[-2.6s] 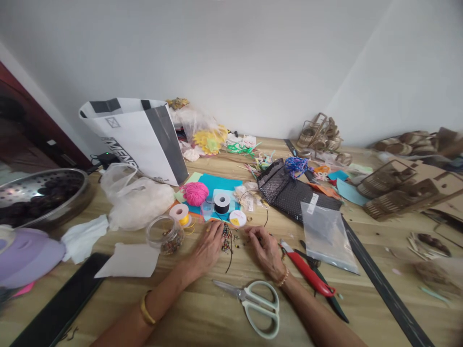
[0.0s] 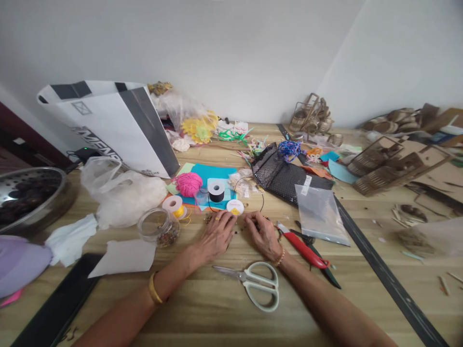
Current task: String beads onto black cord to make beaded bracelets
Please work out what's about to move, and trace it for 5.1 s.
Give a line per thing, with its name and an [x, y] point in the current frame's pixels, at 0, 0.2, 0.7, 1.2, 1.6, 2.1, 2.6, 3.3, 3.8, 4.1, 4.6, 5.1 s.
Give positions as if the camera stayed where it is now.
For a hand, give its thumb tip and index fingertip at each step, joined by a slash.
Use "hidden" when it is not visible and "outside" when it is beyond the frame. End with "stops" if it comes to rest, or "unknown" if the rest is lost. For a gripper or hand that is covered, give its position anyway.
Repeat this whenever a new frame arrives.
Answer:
left hand: [234, 231]/[238, 219] [237, 231]/[241, 219] [234, 232]/[237, 223] [230, 229]/[233, 225] [228, 229]/[227, 231] [233, 237]/[230, 236] [228, 236]/[227, 239] [229, 231]/[231, 234] [232, 231]/[231, 229] stops
right hand: [248, 221]/[246, 223] [251, 218]/[249, 222] [252, 217]/[251, 221] [248, 222]/[246, 227] [244, 226]/[242, 231] [248, 223]/[246, 226] [247, 221]/[245, 224] [243, 225]/[240, 226] [241, 227]/[237, 226] [244, 230]/[236, 230] [244, 231]/[238, 231] [242, 234]/[237, 233]

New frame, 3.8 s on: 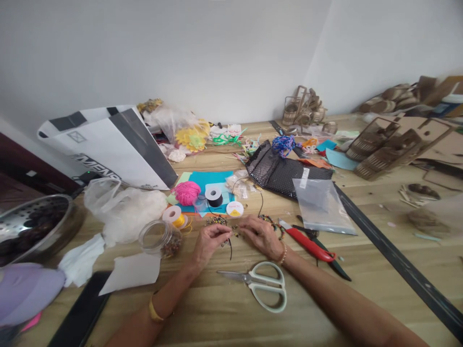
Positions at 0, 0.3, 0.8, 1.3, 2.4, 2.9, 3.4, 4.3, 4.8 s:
left hand: [232, 234]/[231, 232] [233, 235]/[231, 234] [232, 234]/[229, 232] [234, 235]/[232, 232] [236, 236]/[234, 234] [236, 235]/[234, 236] [233, 233]/[233, 237] [242, 229]/[246, 235] [239, 225]/[241, 231]
right hand: [240, 230]/[236, 229] [242, 231]/[235, 232] [242, 233]/[237, 234] [241, 236]/[237, 236] [240, 237]/[236, 236] [240, 237]/[236, 237] [239, 238]/[236, 236] [249, 220]/[244, 221] [242, 229]/[242, 227]

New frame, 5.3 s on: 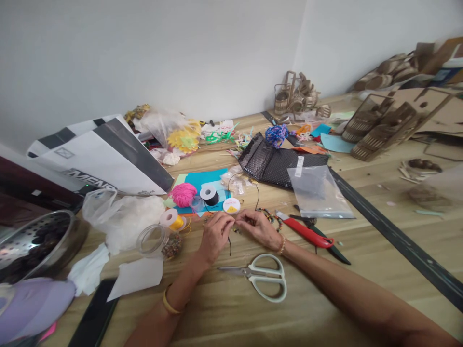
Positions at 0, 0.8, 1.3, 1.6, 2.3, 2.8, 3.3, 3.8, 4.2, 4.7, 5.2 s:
small bead: hidden hidden hidden [232, 220] [229, 227] stops
left hand: [232, 221]/[235, 224] [237, 226]/[235, 232] [233, 223]/[235, 226] [231, 220]/[231, 219] [228, 230]/[228, 229] [230, 232]/[229, 229] [230, 233]/[229, 230] stops
right hand: [237, 222]/[237, 226] [239, 223]/[238, 226] [239, 222]/[238, 225] [239, 223]/[238, 226] [236, 229]/[233, 232] [235, 230]/[233, 233] stops

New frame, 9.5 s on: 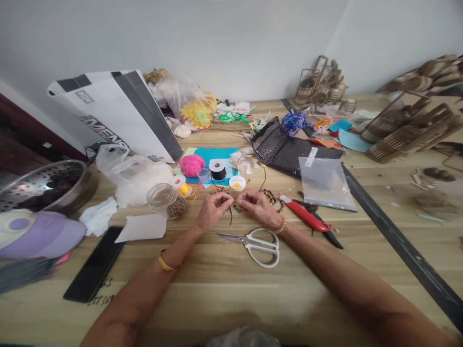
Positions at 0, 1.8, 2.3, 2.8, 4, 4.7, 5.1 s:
right hand: [237, 201]/[239, 205] [239, 199]/[242, 204] [239, 199]/[241, 204] [244, 191]/[245, 196] [240, 197]/[240, 202] stops

